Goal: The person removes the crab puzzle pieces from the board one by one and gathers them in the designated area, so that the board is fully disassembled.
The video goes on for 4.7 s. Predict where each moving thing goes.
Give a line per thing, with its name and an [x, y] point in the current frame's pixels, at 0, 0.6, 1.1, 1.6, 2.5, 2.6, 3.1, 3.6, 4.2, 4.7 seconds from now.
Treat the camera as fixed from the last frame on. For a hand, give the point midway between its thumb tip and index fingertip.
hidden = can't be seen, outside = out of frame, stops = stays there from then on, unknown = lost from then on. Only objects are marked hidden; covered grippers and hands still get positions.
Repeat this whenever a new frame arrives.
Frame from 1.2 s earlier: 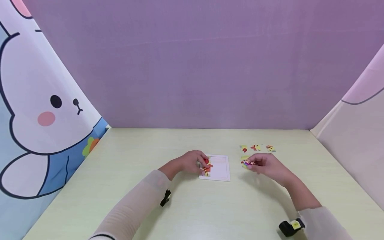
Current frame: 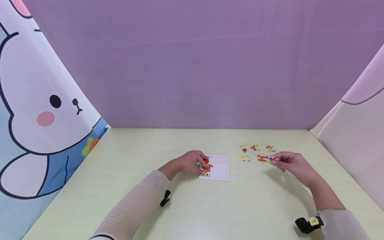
left hand: [204, 173] [205, 173] [204, 172] [205, 173] [204, 173] [204, 173] [205, 173] [205, 173] [205, 171] [205, 165]
right hand: [271, 162] [277, 159] [278, 158] [280, 158] [277, 153] [276, 153] [265, 153] [255, 153] [236, 155] [219, 158]

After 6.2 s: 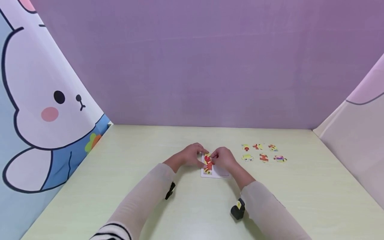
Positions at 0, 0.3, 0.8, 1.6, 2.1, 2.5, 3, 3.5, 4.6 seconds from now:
red claw puzzle piece: [208, 158] [208, 157] [208, 157] [209, 156] [217, 156] [222, 156] [234, 156] [243, 158] [254, 167]
right hand: [211, 160] [210, 156] [210, 157] [211, 157] [218, 156] [223, 156] [235, 154] [244, 156] [255, 167]

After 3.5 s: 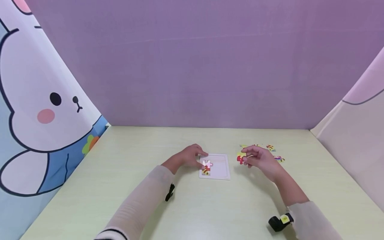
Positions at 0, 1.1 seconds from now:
red claw puzzle piece: [241, 158] [252, 167]
right hand: [242, 157] [253, 167]

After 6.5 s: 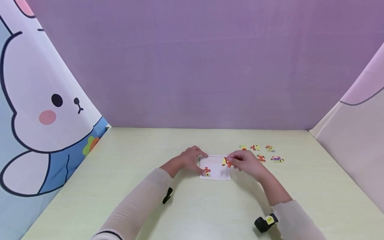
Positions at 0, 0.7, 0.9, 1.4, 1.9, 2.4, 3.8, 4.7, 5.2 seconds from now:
orange and yellow puzzle piece: [227, 162] [242, 163] [248, 162] [261, 162] [266, 166] [267, 168] stops
right hand: [226, 161] [242, 162] [248, 161] [260, 162] [266, 166] [266, 169] [257, 161] [228, 166] [213, 170]

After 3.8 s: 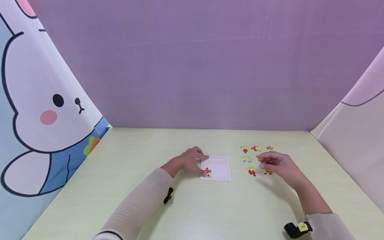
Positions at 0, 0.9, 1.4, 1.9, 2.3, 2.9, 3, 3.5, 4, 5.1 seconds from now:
red-striped yellow puzzle piece: [208, 173] [208, 173] [208, 173] [210, 171] [209, 172] [209, 172] [210, 171] [217, 168] [226, 165] [241, 164]
right hand: [258, 162] [229, 167] [214, 171] [210, 172] [209, 173] [209, 170] [210, 169] [217, 166] [226, 164] [242, 163]

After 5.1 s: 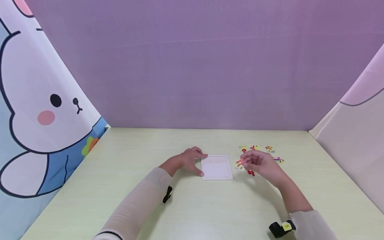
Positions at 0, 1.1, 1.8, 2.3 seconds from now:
red-striped yellow puzzle piece: [241, 164] [265, 167] [281, 167] [282, 170]
right hand: [241, 163] [266, 163] [281, 165] [282, 168]

